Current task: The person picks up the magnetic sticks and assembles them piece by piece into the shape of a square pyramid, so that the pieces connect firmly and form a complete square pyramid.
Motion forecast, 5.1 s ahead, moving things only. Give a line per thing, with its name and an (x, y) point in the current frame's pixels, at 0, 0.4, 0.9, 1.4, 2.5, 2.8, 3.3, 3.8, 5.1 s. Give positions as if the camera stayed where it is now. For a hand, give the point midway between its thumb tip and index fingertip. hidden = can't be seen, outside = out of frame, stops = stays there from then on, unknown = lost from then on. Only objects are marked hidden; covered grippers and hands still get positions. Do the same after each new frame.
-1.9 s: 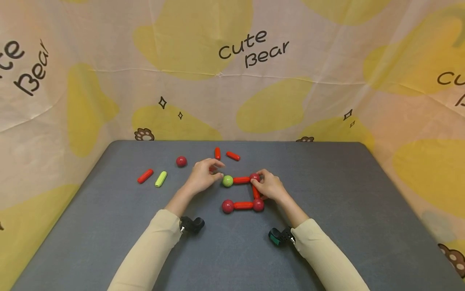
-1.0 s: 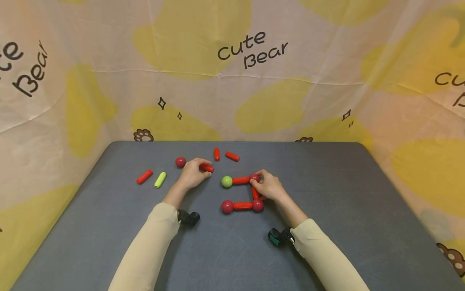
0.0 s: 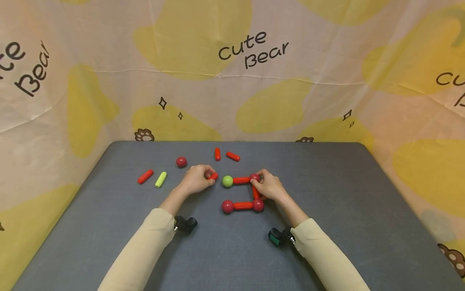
red magnetic stick: (213, 176) (216, 185) (222, 191) (227, 191) stops
left hand: (212, 178) (214, 186) (220, 191) (224, 189) (215, 179) (214, 164) (215, 152) (219, 153) (219, 157)

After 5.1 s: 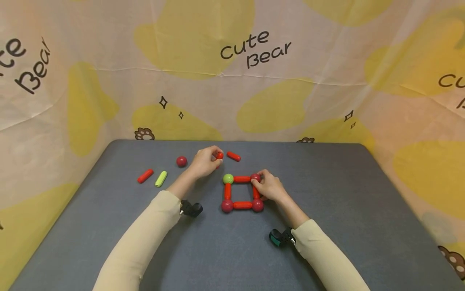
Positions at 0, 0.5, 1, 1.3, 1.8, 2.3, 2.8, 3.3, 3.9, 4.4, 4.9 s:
red magnetic stick: (227, 192) (227, 192) (227, 192) (227, 192) (227, 192) (227, 192) (228, 188) (229, 194) (238, 202) stops
red magnetic stick: (219, 155) (227, 171) (229, 191) (229, 194) (228, 196) (228, 197) (228, 197) (237, 199) (252, 201) (256, 201) (256, 201)
left hand: (220, 157) (227, 173) (228, 193) (228, 197) (228, 199) (219, 187) (225, 179) (224, 182) (226, 194) (225, 193) (226, 163)
right hand: (252, 179) (252, 179) (252, 179) (252, 179) (253, 177) (258, 185) (255, 198) (258, 193) (260, 184) stops

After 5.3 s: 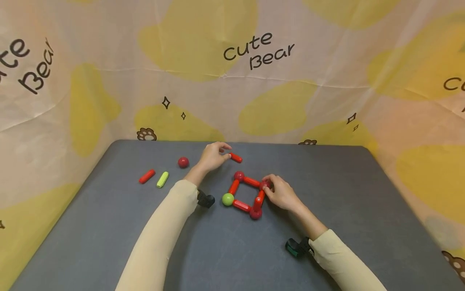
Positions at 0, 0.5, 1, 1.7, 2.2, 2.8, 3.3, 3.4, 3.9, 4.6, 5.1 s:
red magnetic stick: (258, 204) (258, 204) (258, 204) (258, 204) (258, 204) (258, 204) (258, 204) (258, 203) (265, 198) stops
red magnetic stick: (235, 158) (235, 158) (231, 165) (231, 163) (229, 167) (229, 188) (228, 191) (228, 192) (232, 199) stops
left hand: (228, 153) (232, 158) (230, 165) (229, 165) (227, 171) (227, 192) (227, 196) (226, 199) (229, 208) (223, 193) (224, 179)
right hand: (261, 185) (261, 185) (261, 185) (261, 185) (261, 185) (261, 185) (261, 185) (261, 184) (254, 177) (263, 184) (263, 202)

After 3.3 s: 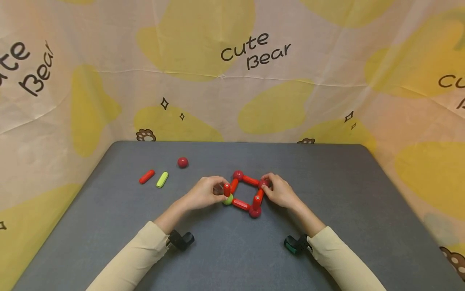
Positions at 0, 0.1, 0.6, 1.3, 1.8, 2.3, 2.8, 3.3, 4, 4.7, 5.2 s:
red magnetic stick: (241, 205) (241, 204) (247, 205) (248, 205) (248, 205) (249, 205) (253, 202) stops
red magnetic stick: (256, 202) (257, 202) (264, 196) (264, 195) (264, 195) (265, 193) (264, 186) (262, 182) stops
red magnetic stick: (227, 190) (227, 191) (231, 198) (232, 199) (232, 199) (235, 201) (242, 204) (247, 205) stops
left hand: (225, 195) (225, 198) (228, 207) (222, 192) (223, 179) (225, 183) (222, 190) (221, 196) (201, 180) (160, 171) (161, 179)
right hand: (260, 184) (260, 183) (253, 176) (261, 183) (261, 201) (260, 197) (259, 192) (258, 188) stops

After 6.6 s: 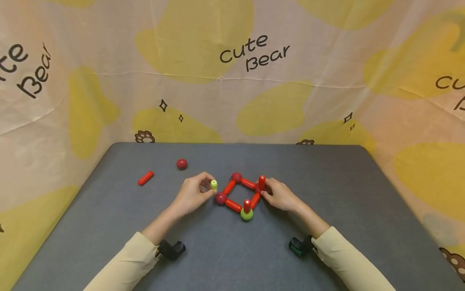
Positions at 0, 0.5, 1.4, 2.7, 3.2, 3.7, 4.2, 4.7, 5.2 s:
red magnetic stick: (255, 200) (255, 200) (256, 191) (256, 189) (255, 189) (250, 183) stops
red magnetic stick: (262, 183) (262, 183) (258, 175) (253, 170) (251, 170) (241, 168) (236, 170) stops
red magnetic stick: (247, 207) (247, 207) (257, 201) (262, 195) (262, 194) (263, 186) stops
lime green magnetic stick: (214, 186) (221, 190) (226, 196) (233, 202) (233, 202) (243, 205) (247, 206) stops
left hand: (212, 188) (220, 191) (225, 205) (221, 183) (224, 183) (221, 192) (219, 198) (189, 180) (154, 168)

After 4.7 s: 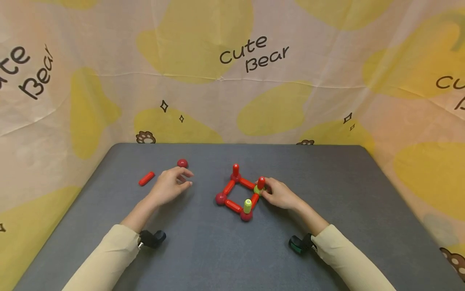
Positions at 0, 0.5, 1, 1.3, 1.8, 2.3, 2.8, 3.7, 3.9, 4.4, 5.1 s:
red magnetic stick: (261, 184) (261, 184) (261, 184) (261, 184) (261, 184) (261, 184) (261, 184) (260, 182) (260, 181) (256, 175) (257, 176)
lime green magnetic stick: (247, 206) (247, 206) (247, 206) (247, 206) (247, 206) (247, 206) (247, 206) (248, 206) (249, 204) (258, 200) (259, 201)
red magnetic stick: (147, 178) (148, 176) (149, 175) (147, 176) (158, 173) (189, 177) (213, 186) (221, 192) (223, 193) (227, 200) (228, 200)
left hand: (189, 180) (154, 168) (146, 174) (146, 177) (156, 174) (188, 181) (213, 188) (220, 195) (220, 198) (224, 205) (227, 203)
right hand: (256, 189) (256, 189) (256, 189) (256, 189) (256, 189) (256, 189) (256, 189) (256, 188) (256, 186) (254, 182) (256, 203)

